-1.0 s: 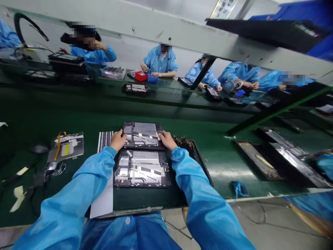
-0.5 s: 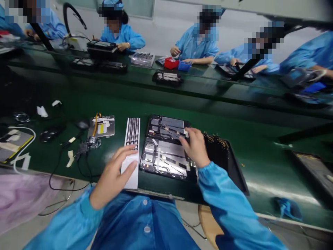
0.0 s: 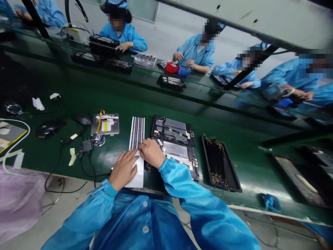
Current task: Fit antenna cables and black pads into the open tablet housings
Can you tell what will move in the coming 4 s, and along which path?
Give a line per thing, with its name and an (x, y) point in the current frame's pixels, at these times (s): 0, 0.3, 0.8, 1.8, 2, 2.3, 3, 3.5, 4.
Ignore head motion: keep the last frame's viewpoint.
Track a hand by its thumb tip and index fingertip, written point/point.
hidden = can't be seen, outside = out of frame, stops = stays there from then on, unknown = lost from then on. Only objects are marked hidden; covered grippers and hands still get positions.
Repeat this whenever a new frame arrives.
left hand: (135, 165)/(140, 158) (139, 163)/(140, 158) (157, 170)/(159, 163) (186, 172)/(186, 172) (186, 172)/(186, 172) stops
right hand: (141, 149)/(142, 150) (140, 149)/(141, 149) (202, 173)/(201, 175) (192, 172)/(188, 174) (192, 173)/(187, 174) (191, 174)/(186, 174) (196, 176)/(193, 173) stops

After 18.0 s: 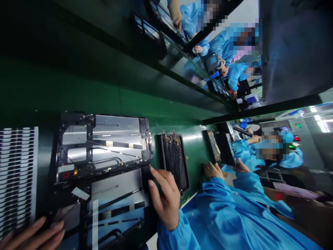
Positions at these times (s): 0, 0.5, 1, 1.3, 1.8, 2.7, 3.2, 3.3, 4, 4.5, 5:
open black tablet housing: (104, 144) (104, 144) (104, 144) (111, 147) (110, 147) (117, 171) stops
right hand: (150, 186)/(148, 173) (242, 175)/(219, 180) (202, 196)/(188, 189) (145, 150)/(143, 144) (148, 149)/(144, 142) outside outside outside outside (147, 248)/(147, 244) (147, 240)/(151, 236)

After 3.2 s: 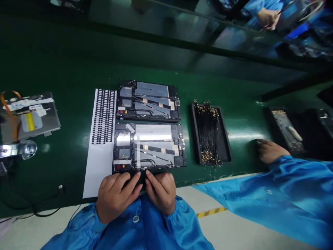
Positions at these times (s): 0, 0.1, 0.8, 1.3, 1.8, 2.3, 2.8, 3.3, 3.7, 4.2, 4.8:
open black tablet housing: (149, 146) (149, 146) (149, 146) (149, 146) (149, 146) (149, 146) (147, 155) (144, 95) (144, 99) (146, 102) (146, 102)
white sheet of black pads: (101, 142) (101, 142) (101, 142) (101, 142) (101, 142) (101, 142) (101, 142) (101, 142) (101, 142) (106, 158) (109, 160)
left hand: (137, 183)/(139, 175) (138, 183)/(141, 174) (137, 181)/(141, 172) (158, 186)/(163, 177) (166, 175)/(171, 165) (147, 170)/(146, 154) (112, 174)/(110, 159) (116, 95)/(112, 91) (113, 104)/(112, 100) (92, 184)/(87, 166) (90, 176)/(94, 161)
right hand: (149, 181)/(146, 171) (149, 181)/(146, 172) (148, 180)/(146, 170) (175, 179)/(174, 172) (175, 175)/(177, 166) (183, 171)/(185, 160) (188, 167)/(182, 156) (214, 113)/(216, 106) (178, 107)/(175, 107) (101, 174)/(98, 174) (103, 166)/(98, 161)

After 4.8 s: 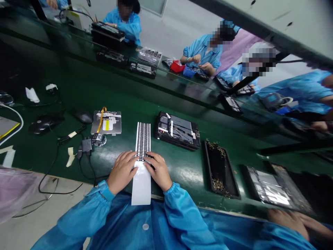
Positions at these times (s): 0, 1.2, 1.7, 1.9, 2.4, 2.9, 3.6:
white sheet of black pads: (142, 163) (153, 166) (143, 160) (142, 162) (145, 163) (138, 154) (137, 151)
left hand: (136, 167)/(141, 157) (146, 185)/(158, 181) (139, 192)/(142, 188) (143, 185)/(146, 176) (141, 185)/(148, 173) (134, 170)/(141, 163) (131, 172)/(139, 159)
right hand: (146, 163)/(143, 158) (165, 189)/(159, 186) (149, 192)/(145, 185) (151, 193)/(145, 186) (151, 199)/(148, 188) (147, 190)/(146, 178) (134, 171)/(135, 173)

